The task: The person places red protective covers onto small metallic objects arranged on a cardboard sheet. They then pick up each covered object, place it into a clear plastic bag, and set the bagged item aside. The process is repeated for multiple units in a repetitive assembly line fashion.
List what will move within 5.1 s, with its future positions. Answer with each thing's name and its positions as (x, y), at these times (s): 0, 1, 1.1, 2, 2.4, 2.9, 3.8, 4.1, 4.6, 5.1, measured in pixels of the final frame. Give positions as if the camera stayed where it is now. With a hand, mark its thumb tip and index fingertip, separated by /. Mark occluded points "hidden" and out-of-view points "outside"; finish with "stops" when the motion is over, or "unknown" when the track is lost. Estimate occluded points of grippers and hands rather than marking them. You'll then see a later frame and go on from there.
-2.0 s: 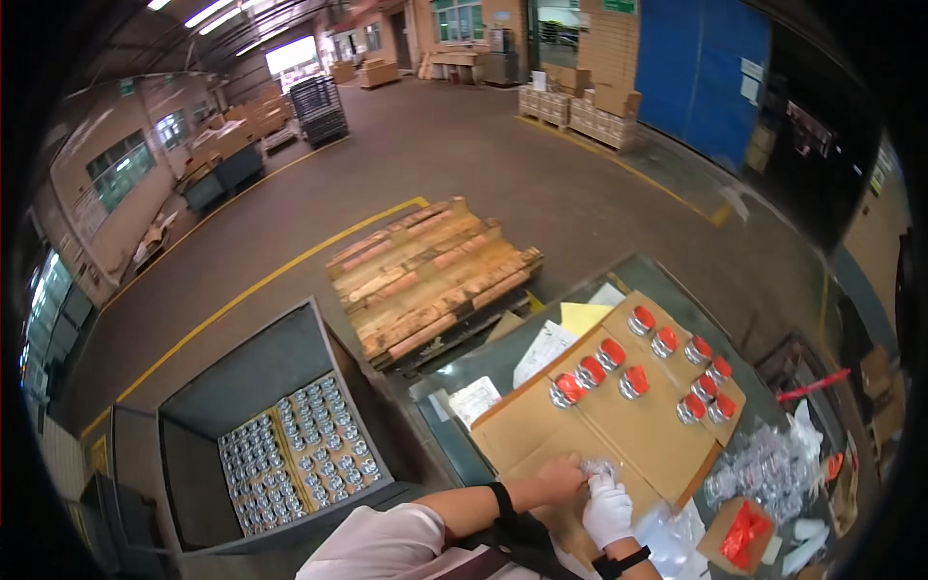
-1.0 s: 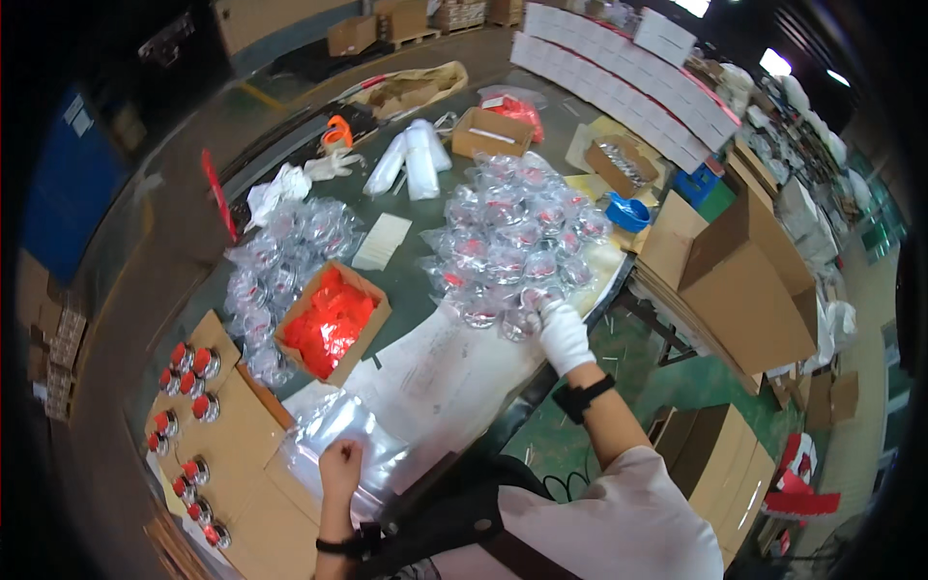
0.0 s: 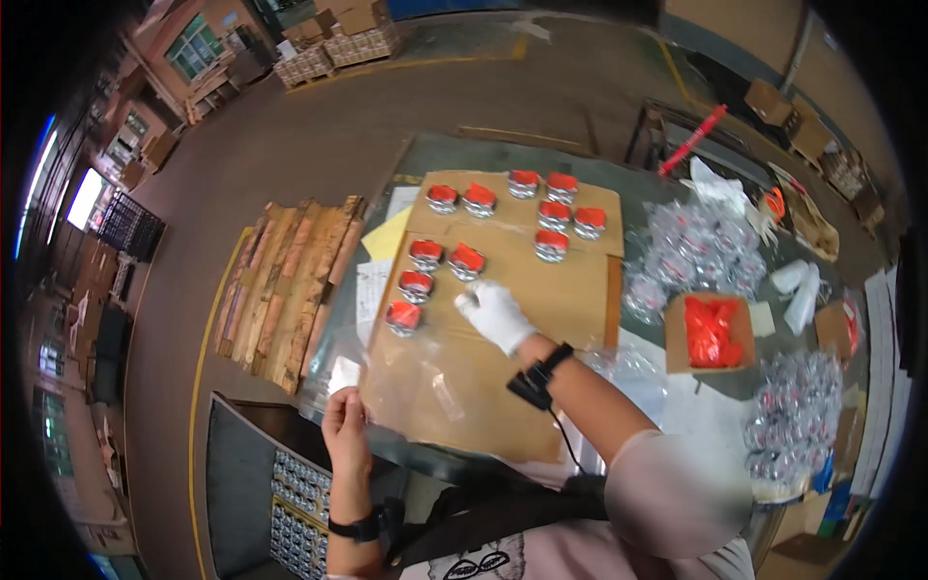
metal piston with red cover: (465, 262) (481, 377) (494, 394) (466, 399) (772, 458) (783, 440) hidden hidden hidden hidden
metal piston with red cover: (551, 245) (551, 245) (551, 245) (551, 245) (551, 245) (551, 245) (539, 268) (494, 384) (477, 378) (463, 373)
clear plastic bag: (410, 389) (489, 376) (508, 389) (464, 397) (771, 455) (781, 437) hidden hidden hidden hidden
clear plastic bag: hidden hidden hidden hidden hidden (629, 414) (464, 359) (468, 366) (478, 375) (466, 369)
left hand: (359, 397)/(362, 392) (514, 390)/(521, 380) (483, 372)/(495, 366) (460, 405)/(456, 383) (614, 422)/(608, 408) (634, 424)/(629, 418) (461, 372)/(459, 373) (484, 362)/(489, 365) (446, 360)/(458, 355) (460, 389)/(456, 375)
right hand: (462, 302)/(468, 308) (488, 374)/(492, 369) (488, 389)/(489, 369) (485, 399)/(489, 396) (772, 456)/(774, 454) (770, 438)/(775, 434) (537, 273)/(541, 275) (498, 401)/(511, 381) (492, 385)/(496, 361) (471, 381)/(472, 377)

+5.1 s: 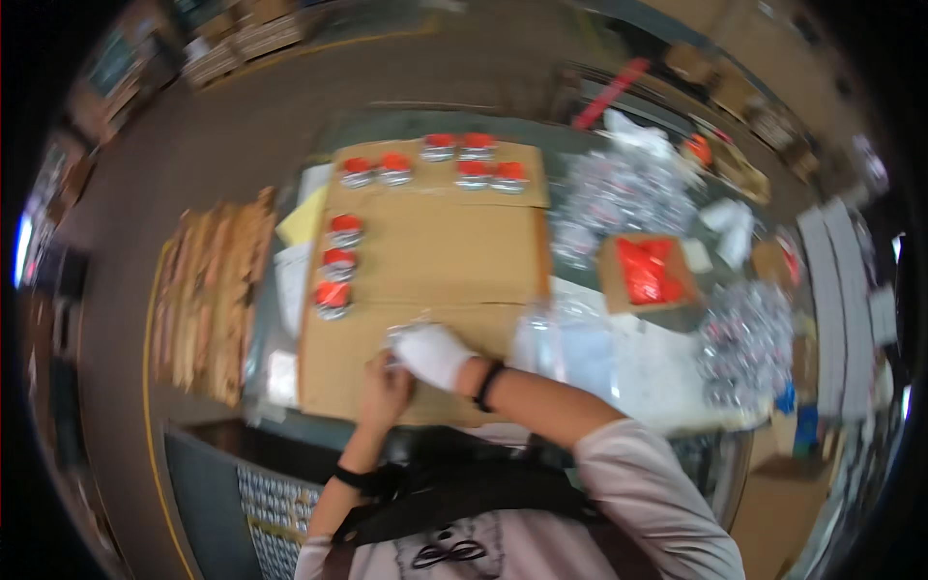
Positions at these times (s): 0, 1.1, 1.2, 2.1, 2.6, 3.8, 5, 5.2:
metal piston with red cover: (332, 299) (332, 299) (332, 299) (393, 355) (354, 363) (663, 354) hidden hidden
metal piston with red cover: (338, 264) (338, 264) (338, 264) (338, 264) (338, 264) (338, 264) (347, 259) (355, 290)
clear plastic bag: hidden (543, 363) (504, 367) (377, 353) (361, 357) (655, 348) hidden hidden
clear plastic bag: hidden hidden hidden hidden hidden hidden (218, 357) (285, 329)
left hand: (399, 367)/(392, 354) (543, 364)/(536, 361) (476, 372)/(474, 369) (386, 349)/(392, 345) (330, 338)/(349, 337) (531, 355)/(528, 342) (231, 380)/(233, 375) (311, 353)/(308, 350)
right hand: (408, 356)/(408, 352) (543, 355)/(546, 363) (473, 356)/(477, 366) (403, 371)/(411, 358) (372, 365)/(367, 353) (653, 367)/(654, 354) (343, 269)/(347, 268) (354, 289)/(360, 286)

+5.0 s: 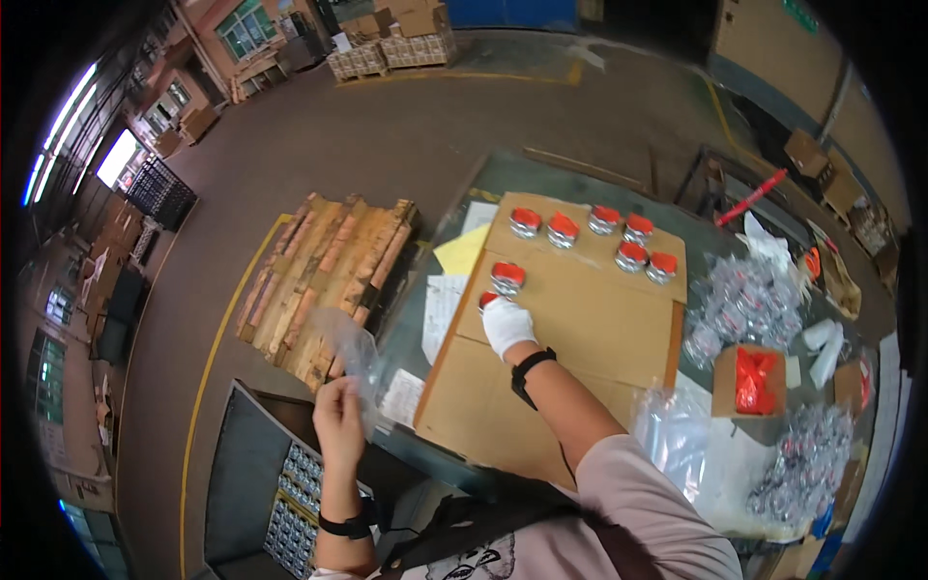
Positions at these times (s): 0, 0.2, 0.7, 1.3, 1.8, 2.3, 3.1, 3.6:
metal piston with red cover: (492, 304) (490, 336) (495, 396) (493, 409) (498, 401) (793, 495) hidden hidden
metal piston with red cover: (508, 278) (508, 278) (508, 278) (508, 278) (508, 278) (508, 278) (508, 278) (524, 311)
clear plastic bag: (349, 362) (419, 355) (495, 394) (498, 405) (492, 399) (790, 493) hidden hidden
clear plastic bag: hidden hidden hidden hidden hidden (664, 434) (507, 365) (492, 363)
left hand: (358, 388)/(361, 384) (440, 384)/(437, 380) (520, 417)/(522, 403) (489, 425)/(486, 417) (494, 417)/(490, 403) (663, 446)/(654, 438) (462, 390)/(463, 387) (484, 376)/(483, 368)
right hand: (489, 314)/(492, 314) (499, 337)/(503, 335) (498, 400)/(503, 401) (501, 418)/(497, 406) (499, 411)/(502, 409) (783, 482)/(784, 485) (545, 360)/(544, 373) (517, 313)/(523, 310)

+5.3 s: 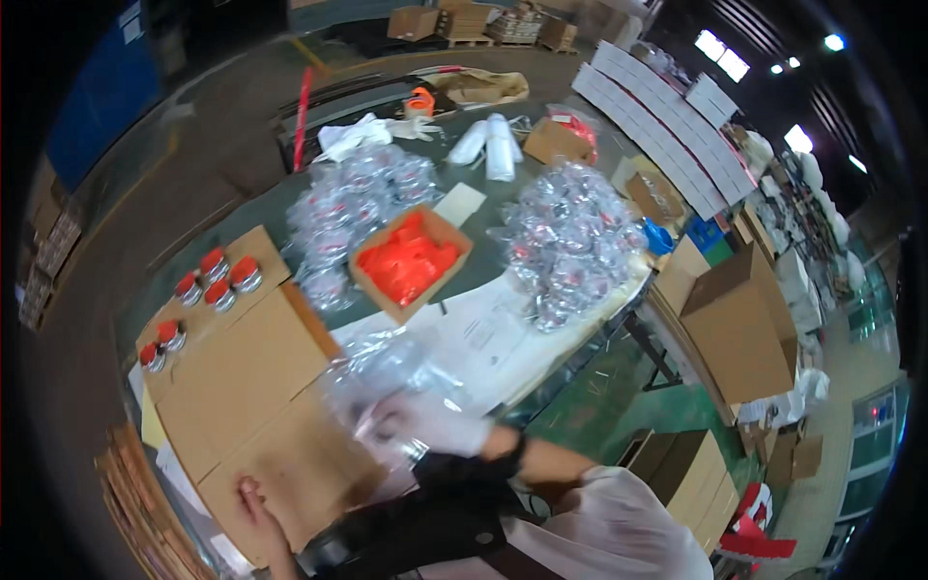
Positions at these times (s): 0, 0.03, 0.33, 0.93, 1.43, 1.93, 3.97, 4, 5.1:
metal piston with red cover: (380, 422) (424, 378) (616, 233) hidden hidden hidden hidden hidden hidden
metal piston with red cover: (245, 274) (245, 274) (245, 274) (245, 274) (262, 272) (279, 450) hidden hidden hidden
metal piston with red cover: (220, 296) (220, 296) (220, 296) (220, 296) (220, 296) (220, 296) (220, 296) (220, 296) (218, 361)
clear plastic bag: (377, 418) (421, 375) (616, 231) hidden hidden hidden hidden hidden hidden
clear plastic bag: hidden hidden (397, 382) (371, 406) (172, 483) (251, 457) hidden hidden hidden
clear plastic bag: hidden hidden hidden hidden hidden hidden (410, 383) (412, 384) (243, 453)
left hand: (250, 484)/(244, 472) (269, 472)/(265, 460) (415, 375)/(400, 383) (379, 406)/(358, 392) (165, 489)/(168, 489) (259, 451)/(264, 445) (419, 390)/(410, 391) (419, 392)/(411, 393) (249, 449)/(248, 446)
right hand: (379, 426)/(373, 413) (424, 394)/(415, 376) (607, 232)/(612, 232) (372, 382)/(385, 389) (258, 272)/(264, 271) (290, 460)/(283, 441) (444, 369)/(444, 356) (438, 375)/(438, 363) (229, 371)/(233, 364)

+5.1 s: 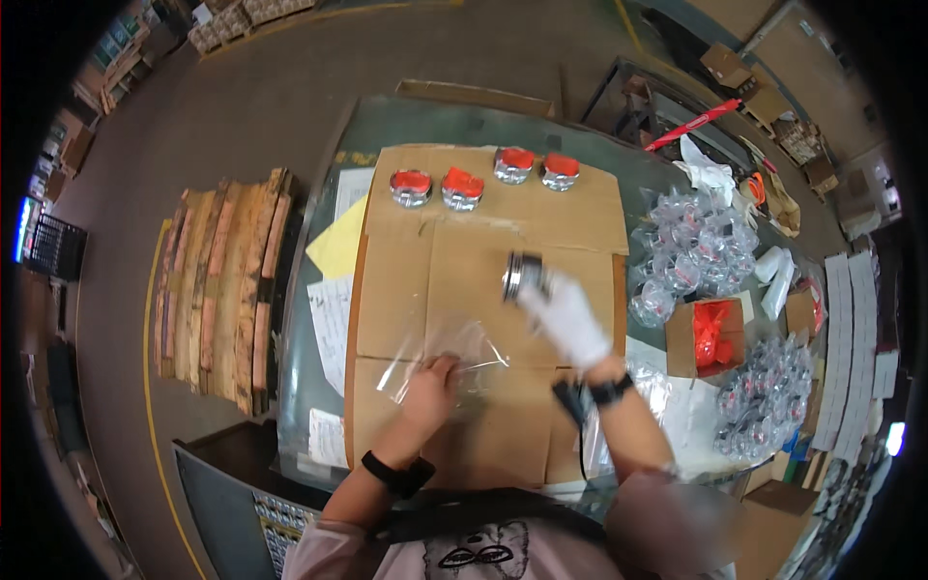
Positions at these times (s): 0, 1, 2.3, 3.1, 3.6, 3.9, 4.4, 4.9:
metal piston with red cover: (523, 277) (466, 411) (718, 417) hidden hidden hidden hidden hidden
metal piston with red cover: (560, 171) (560, 171) (560, 171) (566, 167) (517, 347) (486, 380) (495, 422) (468, 414)
clear plastic bag: (442, 364) (469, 407) (709, 411) hidden hidden hidden hidden hidden
clear plastic bag: hidden hidden (616, 398) (330, 360) (478, 366) (470, 388) (497, 420) (465, 410)
left hand: (456, 366)/(454, 361) (457, 421)/(452, 410) (633, 411)/(623, 406) (325, 385)/(327, 382) (498, 376)/(502, 379) (523, 421)/(525, 398) (494, 442)/(491, 429) (469, 437)/(464, 421)
right hand: (522, 294)/(524, 286) (471, 424)/(471, 407) (703, 411)/(710, 404) (560, 182)/(558, 177) (515, 361)/(511, 331) (482, 380)/(480, 373) (507, 439)/(515, 406) (472, 424)/(468, 420)

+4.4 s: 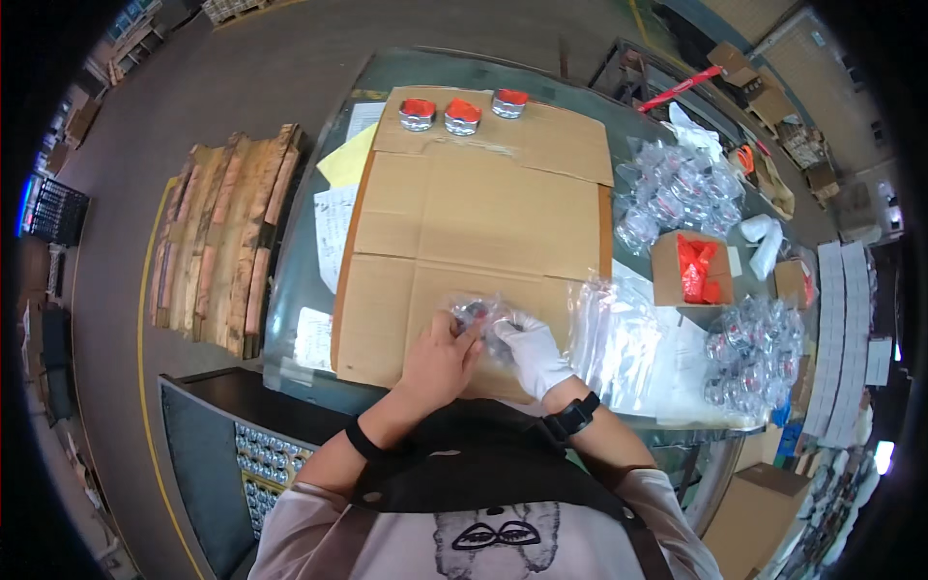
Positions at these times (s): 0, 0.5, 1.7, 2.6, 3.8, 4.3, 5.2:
metal piston with red cover: (477, 318) (453, 317) hidden hidden hidden hidden hidden
metal piston with red cover: (461, 117) (461, 117) (461, 117) (450, 171) (429, 307) (602, 312) hidden
clear plastic bag: (480, 319) (449, 315) hidden hidden hidden hidden hidden
clear plastic bag: hidden hidden (631, 349) (406, 288) (431, 305) (583, 305) hidden
left hand: (476, 339)/(473, 328) (452, 347)/(448, 331) (629, 357)/(626, 340) (427, 287)/(430, 285) (425, 333)/(418, 317) (528, 318)/(525, 293) (543, 334)/(539, 322)
right hand: (489, 341)/(498, 310) (455, 326)/(452, 324) (639, 349)/(635, 349) (454, 189)/(454, 188) (447, 324)/(434, 311) (590, 331)/(588, 313) (544, 309)/(545, 319)

